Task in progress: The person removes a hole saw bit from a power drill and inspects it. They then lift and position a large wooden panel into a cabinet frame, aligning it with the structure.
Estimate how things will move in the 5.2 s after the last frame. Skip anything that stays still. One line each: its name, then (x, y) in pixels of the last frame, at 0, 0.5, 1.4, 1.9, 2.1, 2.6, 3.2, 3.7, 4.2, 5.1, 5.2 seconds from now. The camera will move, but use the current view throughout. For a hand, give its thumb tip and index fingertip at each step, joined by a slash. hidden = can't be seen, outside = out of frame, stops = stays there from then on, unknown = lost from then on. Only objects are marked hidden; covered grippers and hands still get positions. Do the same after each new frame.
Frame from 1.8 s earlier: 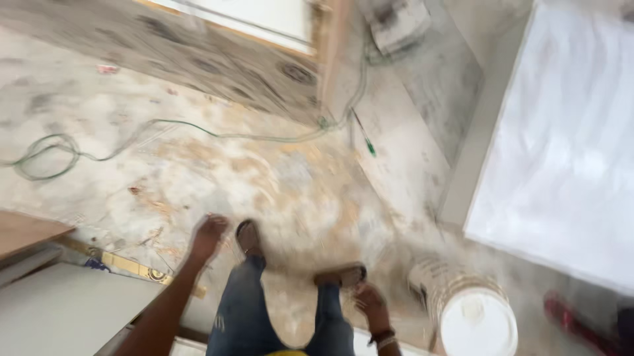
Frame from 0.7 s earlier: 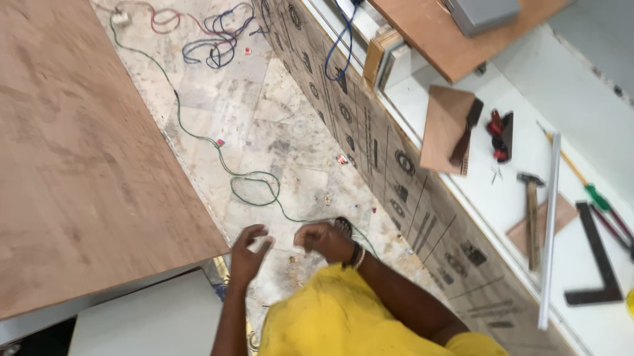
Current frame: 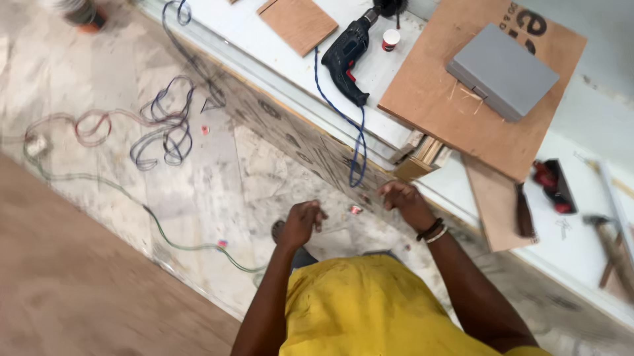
dark teal corded drill with hole saw bit: (347, 53) (347, 53) (324, 20) (243, 57) (262, 76) hidden hidden (272, 92) (271, 97) stops
silver circular saw blade: hidden outside outside outside (306, 24) (316, 64) (313, 65) (324, 58) (327, 69) (321, 65) (321, 69)
left hand: (314, 201)/(318, 213) (265, 125)/(269, 134) outside (244, 20)/(269, 25) (267, 45)/(293, 32) (278, 75)/(306, 57) (274, 70)/(314, 46) (272, 59)/(309, 68) (273, 71)/(320, 65) (274, 64)/(307, 74) (273, 61)/(310, 68)
right hand: (399, 184)/(383, 189) (356, 65)/(371, 64) (304, 10)/(334, 2) (225, 50)/(255, 47) (241, 79)/(277, 69) (278, 83)/(315, 78) (272, 81)/(303, 77) (273, 95)/(299, 89) (276, 96)/(299, 89) (277, 107)/(294, 100) (276, 108)/(293, 101)

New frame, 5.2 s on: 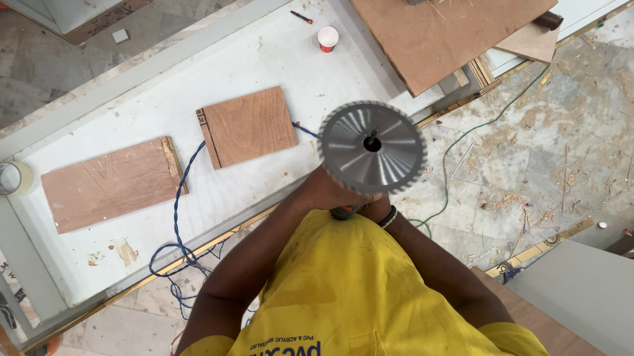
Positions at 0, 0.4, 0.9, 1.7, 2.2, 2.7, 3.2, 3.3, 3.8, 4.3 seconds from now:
silver circular saw blade: (372, 146) (364, 135) (364, 137) (369, 135) (373, 135) (373, 142) (380, 142) (377, 145) (379, 143) (374, 148)
left hand: (375, 201)/(367, 158) (377, 194)/(372, 168) (380, 191)/(375, 173) (383, 193)/(380, 180) (383, 193)/(379, 176) (386, 195)/(380, 180) (383, 197)/(378, 169) (384, 197)/(378, 167) (384, 200)/(383, 170) (381, 202)/(380, 166)
right hand: (345, 203)/(344, 181) (346, 202)/(345, 183) (346, 202)/(347, 183) (350, 204)/(353, 181) (350, 202)/(353, 185) (355, 197)/(357, 177) (351, 207)/(354, 187) (351, 205)/(352, 185) (364, 187)/(359, 175) (355, 194)/(354, 183)

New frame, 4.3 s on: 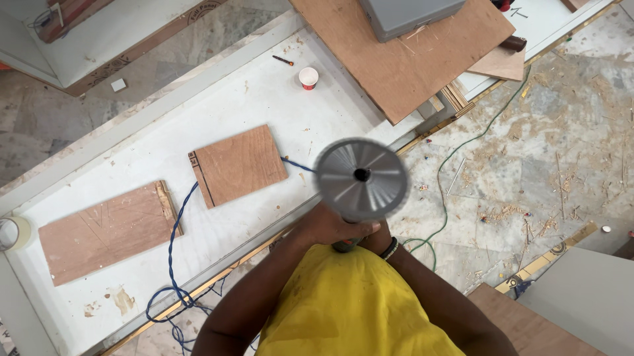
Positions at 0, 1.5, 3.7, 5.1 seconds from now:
dark teal corded drill with hole saw bit: (346, 242) (349, 233) (352, 229) (435, 216)
silver circular saw blade: (362, 177) (356, 160) hidden hidden
left hand: (371, 232)/(367, 195) (375, 218)/(371, 205) (381, 210)/(371, 210) (446, 234)/(431, 198)
right hand: (348, 222)/(347, 210) (346, 232)/(352, 199) (429, 120)/(435, 140) (476, 90)/(473, 92)

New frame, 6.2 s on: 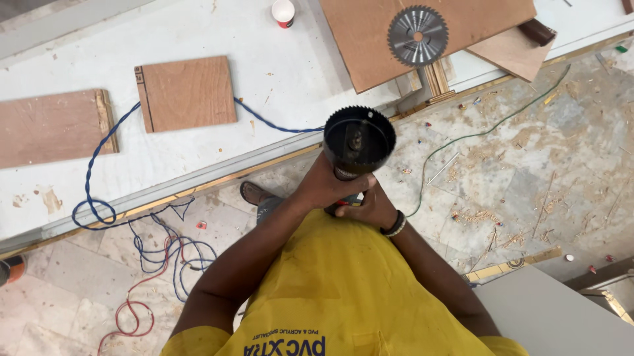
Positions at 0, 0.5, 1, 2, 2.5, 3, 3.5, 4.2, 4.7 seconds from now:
dark teal corded drill with hole saw bit: (349, 190) (370, 208) (371, 217) (342, 184) (317, 162) (273, 155) (249, 168) (262, 148) (284, 118)
left hand: (372, 182)/(362, 149) (370, 247)/(378, 151) (370, 263)/(378, 168) (359, 197)/(340, 121) (305, 160)/(289, 84) (233, 136)/(217, 76) (215, 171)/(196, 104) (238, 69)/(258, 53) (249, 80)/(247, 65)
right hand: (339, 214)/(345, 167) (379, 174)/(360, 169) (386, 181)/(369, 177) (326, 198)/(328, 162) (303, 172)/(317, 142) (271, 175)/(285, 149) (266, 180)/(295, 140) (237, 159)/(281, 142) (253, 126)/(289, 113)

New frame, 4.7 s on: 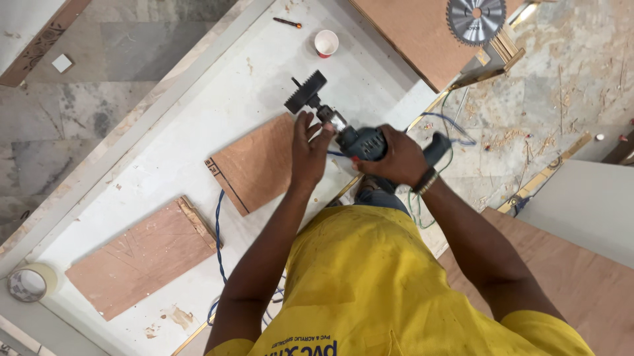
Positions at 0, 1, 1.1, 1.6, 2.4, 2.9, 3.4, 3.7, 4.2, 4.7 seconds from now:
dark teal corded drill with hole saw bit: (364, 143) (323, 98) (325, 101) (330, 107) stops
silver circular saw blade: (477, 14) (477, 14) (477, 14) (477, 14) (477, 14) (476, 23) (494, 23) (501, 82) (617, 95) (596, 85)
left hand: (331, 126)/(311, 110) (319, 141)/(313, 128) (310, 136)/(313, 130) (409, 130)/(416, 121) (460, 76)/(450, 23) (462, 86)/(453, 53) (468, 103)/(457, 65) (490, 115)/(478, 88) (631, 126)/(624, 107) (609, 100)/(613, 90)
right hand: (355, 167)/(373, 138) (326, 115)/(342, 80) (336, 124)/(346, 95) (415, 121)/(391, 134) (492, 72)/(503, 46) (489, 64)/(488, 35) (516, 40)/(518, 27) (531, 62)/(514, 67) (626, 82)/(610, 74) (598, 85)/(593, 66)

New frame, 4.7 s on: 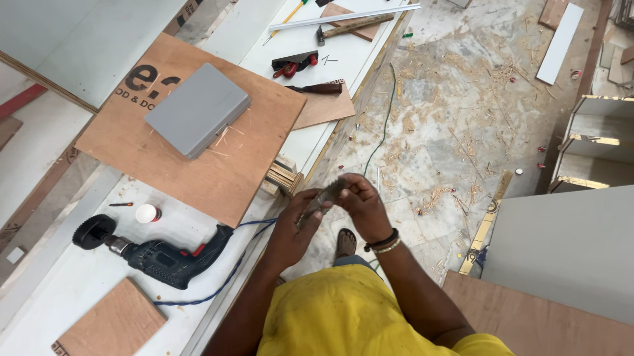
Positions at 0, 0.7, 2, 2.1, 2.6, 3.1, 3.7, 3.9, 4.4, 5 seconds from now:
silver circular saw blade: (322, 201) (322, 199) (330, 198) (326, 199) (311, 201) (313, 206) (283, 204) (295, 210) (296, 210) (294, 201)
left hand: (321, 215)/(327, 204) (311, 207)/(302, 181) (306, 204)/(323, 202) (306, 206)/(319, 204) (270, 194)/(308, 188) (294, 203)/(302, 190) (252, 219)/(305, 172) (267, 229)/(319, 173) (275, 232)/(314, 175) (270, 210)/(306, 171)
right hand: (343, 192)/(340, 177) (342, 196)/(333, 190) (343, 179)/(348, 184) (342, 177)/(343, 187) (337, 184)/(327, 190) (334, 208)/(328, 202) (316, 243)/(307, 227) (348, 215)/(328, 225) (355, 205)/(334, 222) (332, 192)/(330, 189)

